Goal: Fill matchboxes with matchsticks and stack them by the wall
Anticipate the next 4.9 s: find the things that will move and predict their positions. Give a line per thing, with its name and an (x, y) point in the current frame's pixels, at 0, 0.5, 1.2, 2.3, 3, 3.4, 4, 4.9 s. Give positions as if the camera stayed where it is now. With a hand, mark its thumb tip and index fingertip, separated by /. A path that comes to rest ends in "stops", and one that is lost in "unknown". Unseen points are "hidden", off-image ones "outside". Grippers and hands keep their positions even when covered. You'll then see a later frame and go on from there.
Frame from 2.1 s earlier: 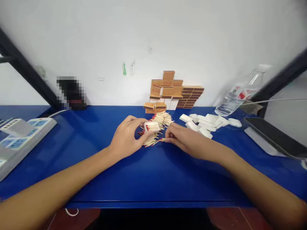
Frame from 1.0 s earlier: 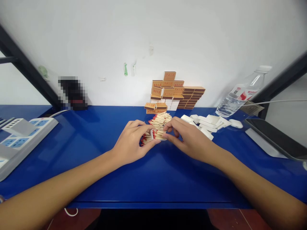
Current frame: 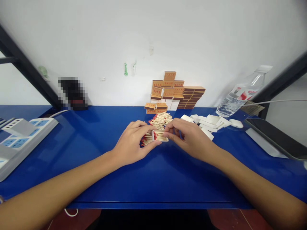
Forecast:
white matchbox tray full of matches: (159, 135) (159, 136) (160, 134) (159, 135) (151, 122) (152, 125) (156, 129) (150, 122)
red-tipped matchstick: hidden hidden hidden hidden (159, 147) (159, 148) (160, 129) hidden
left hand: (160, 142)/(157, 129) (160, 142)/(157, 130) (159, 141)/(157, 130) (159, 141)/(157, 129) (150, 127)/(147, 120) (151, 129)/(149, 121) (155, 134)/(153, 125) (149, 128)/(147, 122)
right hand: (165, 134)/(167, 135) (166, 134)/(168, 135) (167, 131)/(167, 132) (164, 132)/(164, 134) (163, 143)/(165, 145) (163, 144)/(166, 148) (167, 129)/(165, 131) (162, 143)/(165, 146)

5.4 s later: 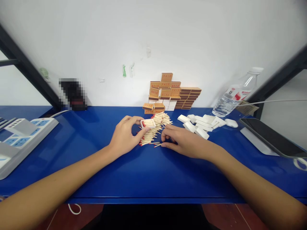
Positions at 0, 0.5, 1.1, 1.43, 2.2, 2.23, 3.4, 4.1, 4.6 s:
white matchbox tray full of matches: (148, 124) (148, 124) (155, 134) (155, 134) (150, 126) (150, 126) (155, 134) (148, 122) (148, 122)
red-tipped matchstick: (157, 144) (155, 142) (156, 132) hidden hidden hidden hidden hidden hidden
red-tipped matchstick: hidden hidden hidden hidden (154, 144) (154, 143) (156, 132) hidden hidden
left hand: (147, 128)/(145, 122) (147, 129)/(145, 122) (155, 141)/(154, 129) (155, 139)/(153, 128) (149, 130)/(147, 122) (149, 130)/(147, 123) (155, 140)/(154, 129) (147, 126)/(144, 121) (146, 126)/(144, 120)
right hand: (163, 144)/(165, 144) (162, 140)/(165, 144) (161, 133)/(161, 134) (163, 133)/(162, 132) (160, 142)/(160, 143) (160, 141)/(161, 144) (162, 132)/(161, 132) (155, 143)/(156, 142) (160, 137)/(161, 140)

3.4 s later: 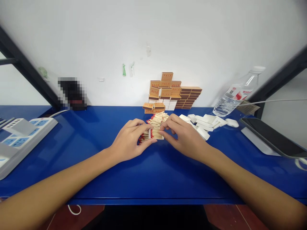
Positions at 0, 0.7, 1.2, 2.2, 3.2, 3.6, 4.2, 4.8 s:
white matchbox tray full of matches: (156, 134) (148, 122) (148, 122) (154, 130) (154, 130) (154, 130) (155, 131) (140, 116)
left hand: (156, 140)/(154, 129) (148, 126)/(145, 120) (147, 126)/(144, 120) (154, 136)/(152, 126) (155, 137)/(152, 126) (154, 136)/(152, 126) (154, 137)/(152, 127) (138, 122)/(137, 112)
right hand: (163, 131)/(162, 132) (155, 143)/(156, 142) (160, 137)/(162, 140) (164, 127)/(166, 130) (163, 132)/(163, 134) (163, 133)/(163, 134) (162, 135)/(157, 137) (166, 130)/(160, 129)

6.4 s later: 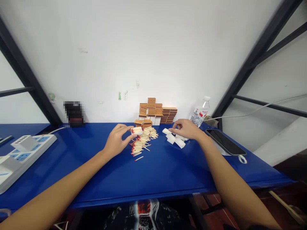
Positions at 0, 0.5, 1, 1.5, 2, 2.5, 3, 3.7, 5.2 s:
orange-brown matchbox sleeve: (173, 109) (173, 109) (174, 109) (155, 122) (148, 128) (148, 130) (143, 133) (140, 136) (137, 124)
left hand: (136, 135)/(135, 128) (136, 135)/(135, 128) (135, 134)/(134, 128) (136, 134)/(134, 126) (137, 135)/(136, 128) (137, 136)/(137, 129) (137, 137)/(136, 128) (144, 143)/(142, 129) (129, 125)/(129, 121)
right hand: (170, 130)/(175, 131) (171, 123)/(173, 125) (176, 108)/(179, 110) (157, 119)/(161, 124) (151, 127)/(155, 131) (150, 129)/(155, 134) (146, 130)/(144, 130) (141, 137)/(139, 131) (154, 131)/(154, 135)

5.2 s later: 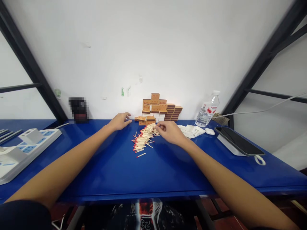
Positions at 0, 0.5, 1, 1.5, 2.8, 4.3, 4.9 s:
white matchbox tray: hidden (178, 129) (158, 126) (142, 134) (139, 132) (142, 137) (142, 136)
red-tipped matchstick: (141, 155) (141, 155) (141, 155) (141, 155) (144, 155) (144, 139) (144, 140)
left hand: (131, 121)/(131, 118) (135, 135)/(136, 135) (140, 137)/(139, 128) (143, 140)/(143, 129) (141, 137)/(137, 129) (146, 145)/(143, 135) (146, 145)/(143, 135)
right hand: (157, 126)/(157, 131) (171, 137)/(178, 133) (156, 132)/(159, 126) (147, 140)/(144, 132) (146, 154)/(147, 155) (147, 139)/(148, 141) (147, 140)/(148, 141)

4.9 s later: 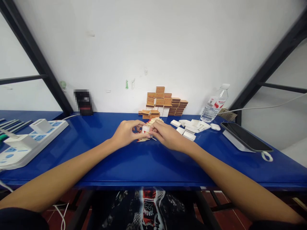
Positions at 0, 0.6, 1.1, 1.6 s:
left hand: (151, 137)/(147, 127) (150, 136)/(146, 125) (148, 129)/(143, 121) (147, 130)/(144, 121)

